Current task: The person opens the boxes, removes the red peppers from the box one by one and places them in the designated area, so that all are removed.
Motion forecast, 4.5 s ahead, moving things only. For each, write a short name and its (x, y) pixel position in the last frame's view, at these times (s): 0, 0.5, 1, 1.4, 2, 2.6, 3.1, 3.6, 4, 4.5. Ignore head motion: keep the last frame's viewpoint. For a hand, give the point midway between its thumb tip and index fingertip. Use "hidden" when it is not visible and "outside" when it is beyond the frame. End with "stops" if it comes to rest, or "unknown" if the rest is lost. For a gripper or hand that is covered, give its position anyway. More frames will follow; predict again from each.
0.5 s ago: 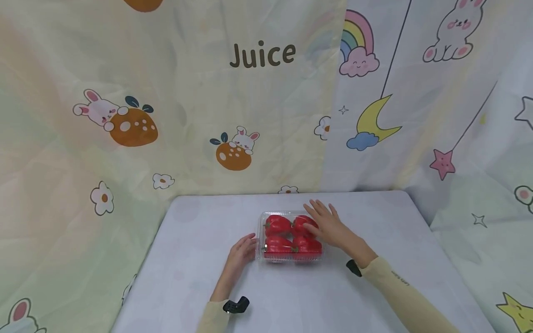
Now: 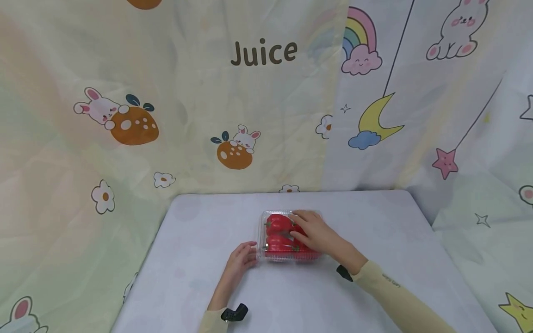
left hand: (255, 246) (257, 253) (258, 254) (257, 253) (258, 253) (258, 255) (260, 257) stops
right hand: (292, 228) (275, 242) (261, 258) stops

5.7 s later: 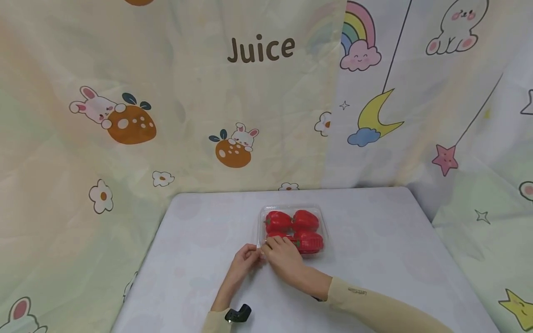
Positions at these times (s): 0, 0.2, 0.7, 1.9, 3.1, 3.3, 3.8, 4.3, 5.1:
clear plastic clamshell box: (292, 232) (292, 233) (292, 232) (293, 232) (296, 243) stops
left hand: (262, 253) (261, 248) (262, 229) (265, 218) (268, 228) stops
right hand: (268, 257) (276, 256) (299, 239) (330, 196) (326, 183) (326, 190) (324, 200) stops

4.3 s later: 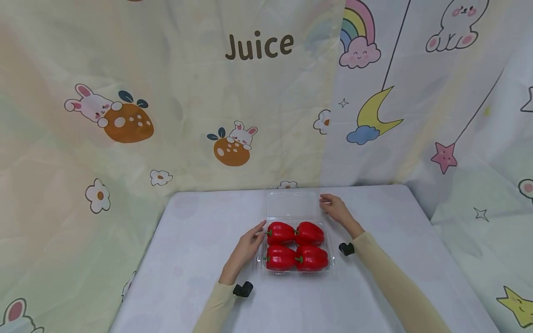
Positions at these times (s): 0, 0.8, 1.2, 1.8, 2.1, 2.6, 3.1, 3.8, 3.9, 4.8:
right hand: (323, 200) (324, 201) (325, 202) (325, 204) (325, 205) (324, 207) (322, 210) (319, 214) (318, 215) (310, 227)

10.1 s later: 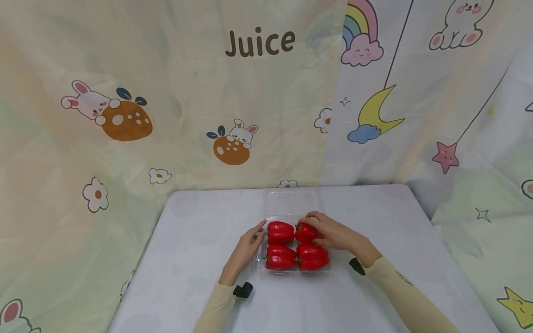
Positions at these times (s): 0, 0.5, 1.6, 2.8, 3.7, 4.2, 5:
red bell pepper: (309, 231) (309, 231) (309, 229) (313, 226) (317, 222) (321, 219) (327, 217)
right hand: (309, 236) (309, 234) (310, 232) (312, 228) (318, 223) (322, 220) (327, 215)

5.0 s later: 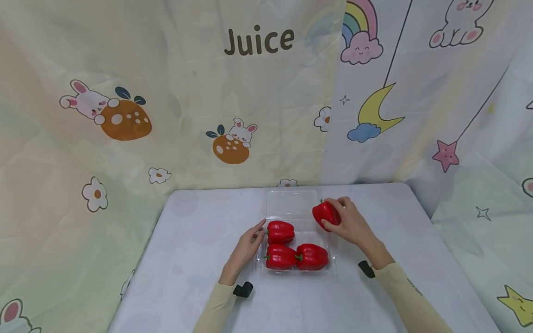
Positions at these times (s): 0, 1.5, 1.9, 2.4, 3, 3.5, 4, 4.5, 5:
red bell pepper: (326, 216) (339, 210) (340, 210) stops
right hand: (327, 214) (342, 208) stops

